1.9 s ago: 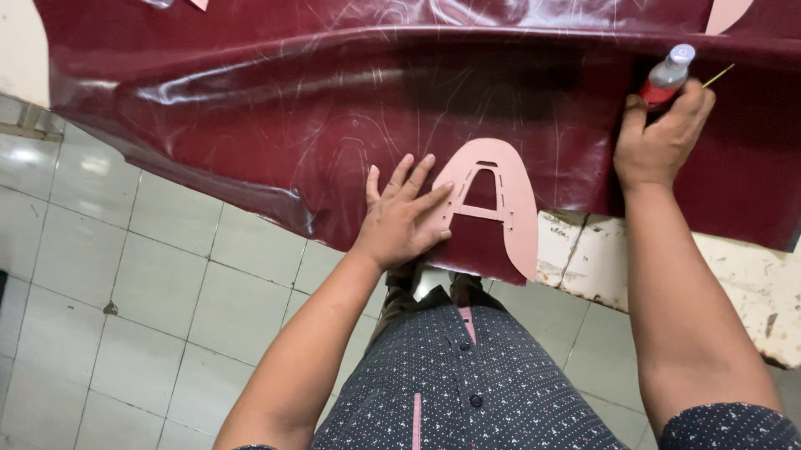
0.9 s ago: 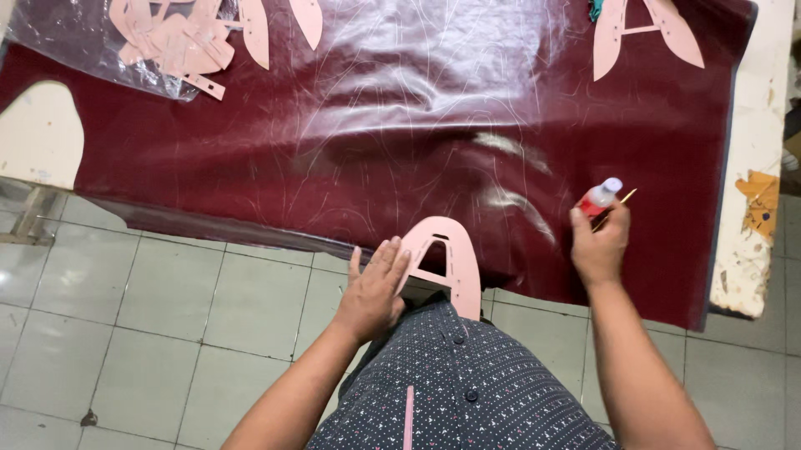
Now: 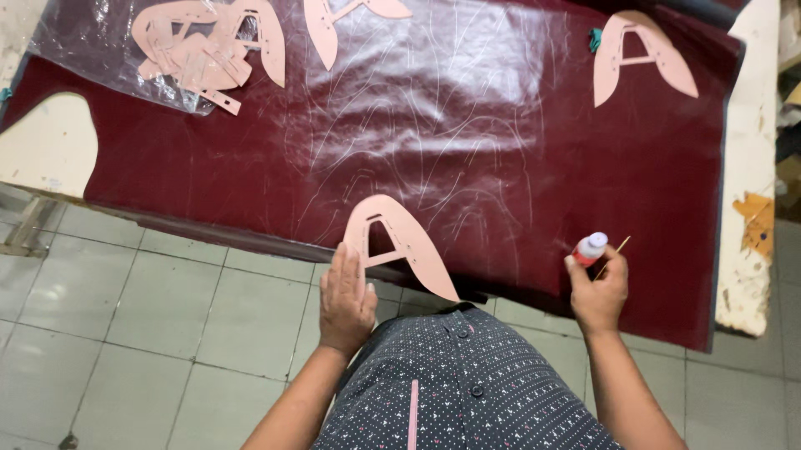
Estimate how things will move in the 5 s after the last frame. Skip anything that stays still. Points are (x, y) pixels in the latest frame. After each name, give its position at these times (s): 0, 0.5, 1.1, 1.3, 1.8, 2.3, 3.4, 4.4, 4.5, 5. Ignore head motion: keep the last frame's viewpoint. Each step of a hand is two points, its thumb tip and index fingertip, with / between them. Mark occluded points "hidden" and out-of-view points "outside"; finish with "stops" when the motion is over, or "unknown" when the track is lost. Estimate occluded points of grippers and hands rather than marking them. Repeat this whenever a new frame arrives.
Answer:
pink A-shaped shoe template: (387, 255) (421, 220) (403, 182) (407, 181) (406, 178) (406, 179) (402, 178) (404, 191) (422, 198) (613, 287)
small bottle with red label: (588, 250) (590, 243) (600, 211) (593, 210) (595, 206) (595, 205) (495, 159) (445, 109) stops
thin gold marking pen: (615, 255) (610, 246) (610, 218) (610, 215) (611, 211) (612, 208) hidden (575, 231) (590, 250) hidden
large maroon leather sheet: (394, 144) (403, 131) (398, 117) (403, 117) (404, 117) (392, 123) stops
left hand: (369, 288)/(354, 252) (401, 252)/(390, 215) (388, 212)/(376, 174) (389, 212)/(378, 176) (391, 209)/(378, 172) (390, 209)/(378, 173) (387, 209)/(375, 173) (375, 201)/(352, 170) (393, 209)/(372, 184) (568, 295)/(580, 289)
right hand: (567, 250)/(597, 236) (567, 245)/(596, 229) (573, 208)/(595, 206) (567, 205)/(596, 201) (567, 202)/(598, 199) (566, 199)/(598, 200) (471, 165)/(487, 154) (574, 240)/(589, 218) (589, 255)/(583, 241) (654, 286)/(640, 281)

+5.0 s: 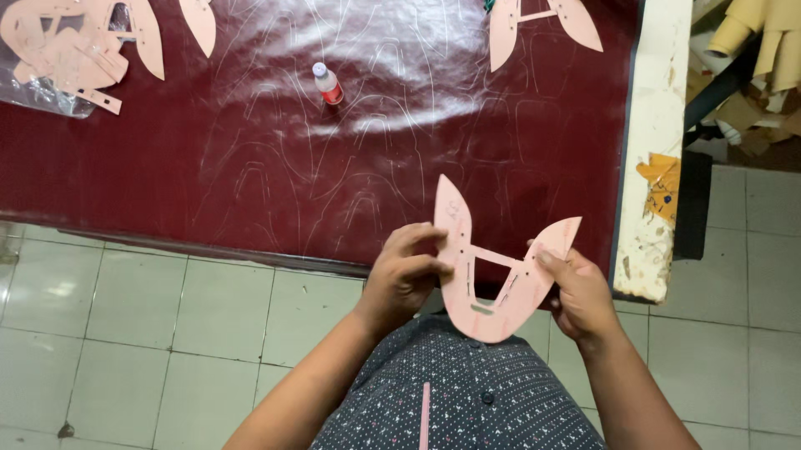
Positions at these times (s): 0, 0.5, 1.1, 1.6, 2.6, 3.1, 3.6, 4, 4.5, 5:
pink A-shaped shoe template: (494, 260) (483, 218) (474, 225) (475, 226) (475, 216) (474, 208) (478, 223) stops
left hand: (437, 274)/(443, 268) (437, 264)/(432, 213) (433, 267)/(427, 222) (432, 265)/(429, 222) (426, 245)/(426, 207) (432, 233)/(419, 177) (439, 239)/(419, 194) (438, 239)/(414, 199) (439, 240)/(432, 199) (437, 239)/(432, 197)
right hand: (545, 255)/(535, 250) (514, 209)/(539, 207) (507, 239)/(532, 207) (509, 242)/(529, 215) (511, 234)/(527, 207) (513, 220)/(527, 191) (518, 238)/(532, 211) stops

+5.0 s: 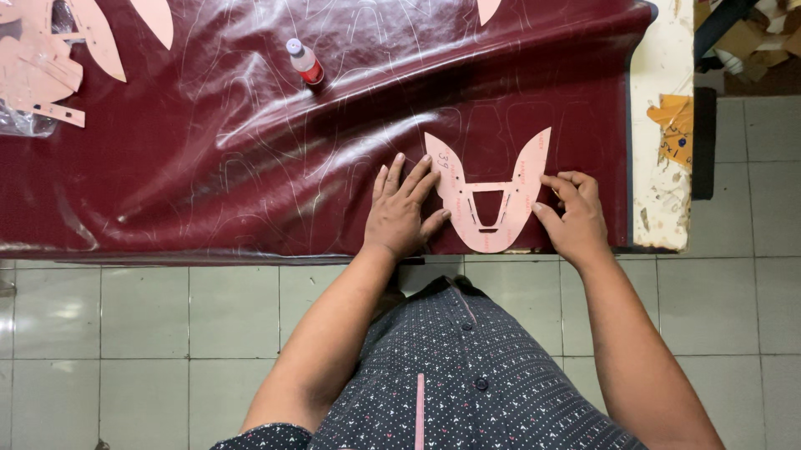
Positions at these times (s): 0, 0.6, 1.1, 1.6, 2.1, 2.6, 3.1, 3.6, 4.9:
pink A-shaped shoe template: (488, 190) (488, 185) (489, 184) (493, 186) (513, 173) (527, 181) (539, 193) (511, 168) (495, 188)
thin gold marking pen: hidden hidden hidden (551, 183) (559, 169) (567, 155) hidden hidden (579, 212)
left hand: (447, 213)/(436, 170) (453, 216)/(427, 160) (453, 217)/(429, 163) (449, 212)/(434, 161) (437, 227)/(416, 173) (440, 226)/(417, 172) (439, 229)/(418, 173) (429, 219)/(416, 174) (436, 229)/(416, 174)
right hand: (534, 206)/(543, 177) (534, 204)/(543, 176) (533, 198)/(549, 169) (516, 188)/(570, 151) (532, 161)/(586, 140) (542, 156)/(589, 127) (579, 132)/(587, 128) (563, 200)/(568, 181) (556, 219)/(555, 201)

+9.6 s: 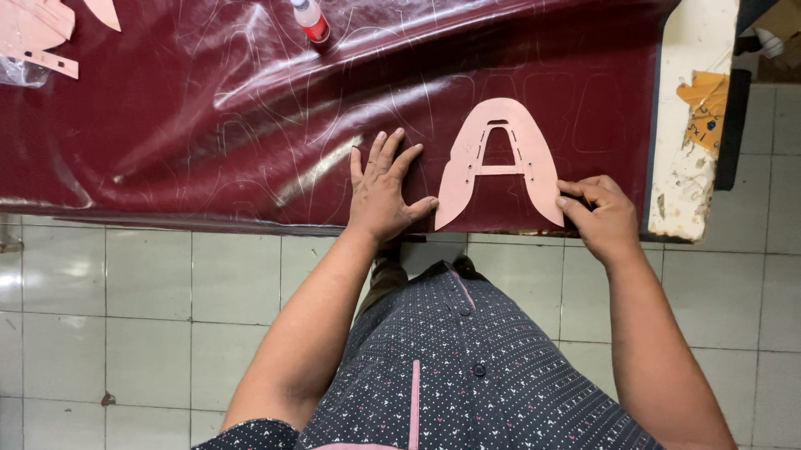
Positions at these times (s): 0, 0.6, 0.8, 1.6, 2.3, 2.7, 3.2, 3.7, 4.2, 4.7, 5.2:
pink A-shaped shoe template: (498, 167) (497, 168) (497, 166) (505, 160) (512, 158) (513, 157) (508, 159) stops
pink A-shaped shoe template: hidden outside outside outside outside outside (506, 62) (502, 68) stops
thin gold marking pen: (587, 201) (559, 195) (561, 195) hidden hidden hidden (586, 89) (582, 98) (580, 98) (578, 98) (576, 164)
left hand: (435, 205)/(417, 145) (434, 205)/(416, 145) (435, 202)/(438, 155) (481, 190)/(479, 179) (499, 181)/(493, 166) (494, 183)/(493, 152) (472, 179)/(479, 141) (470, 176)/(470, 133) (469, 177)/(470, 134) (468, 178)/(472, 135) (469, 171)/(468, 162)
right hand: (559, 201)/(560, 184) (554, 200)/(545, 181) (551, 195)/(547, 183) (530, 161)/(520, 144) outside outside (564, 102)/(570, 86) (561, 108)/(571, 87) (561, 108)/(571, 87) (560, 110)/(575, 90) (550, 173)/(560, 140)

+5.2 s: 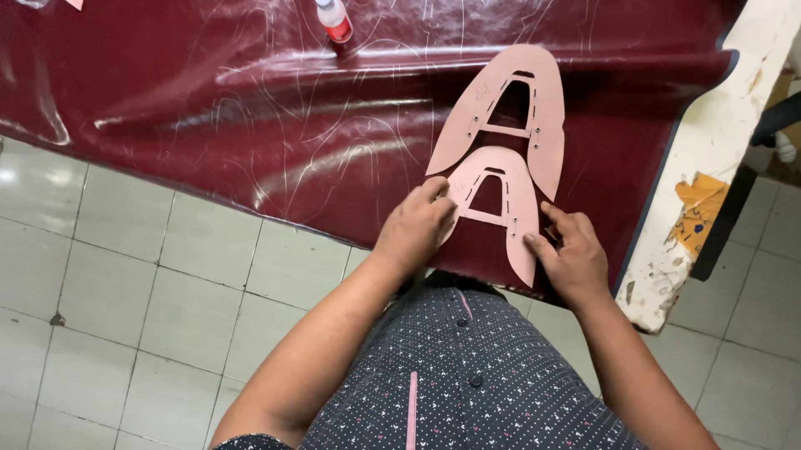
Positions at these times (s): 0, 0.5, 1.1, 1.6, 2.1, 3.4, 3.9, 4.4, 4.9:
pink A-shaped shoe template: (507, 126) (507, 126) (507, 126) (507, 126) (501, 128) (497, 139) (497, 139) (518, 113) (508, 119)
thin gold marking pen: (553, 235) (553, 237) (550, 238) (548, 238) (569, 186) hidden hidden hidden hidden
large maroon leather sheet: (334, 69) (334, 69) (334, 69) (334, 69) (334, 69) (355, 62) stops
left hand: (450, 215)/(451, 206) (416, 235)/(429, 201) (417, 235)/(431, 204) (417, 236)/(429, 205) (442, 233)/(446, 222) (445, 226)/(458, 201) (448, 220)/(457, 206) (443, 224)/(455, 206) (436, 231)/(456, 203)
right hand: (527, 237)/(545, 207) (525, 238)/(538, 210) (526, 237)/(538, 210) (526, 238)/(538, 212) (549, 181)/(572, 158) outside (564, 13)/outside (555, 146)/(575, 131) (550, 145)/(563, 125)

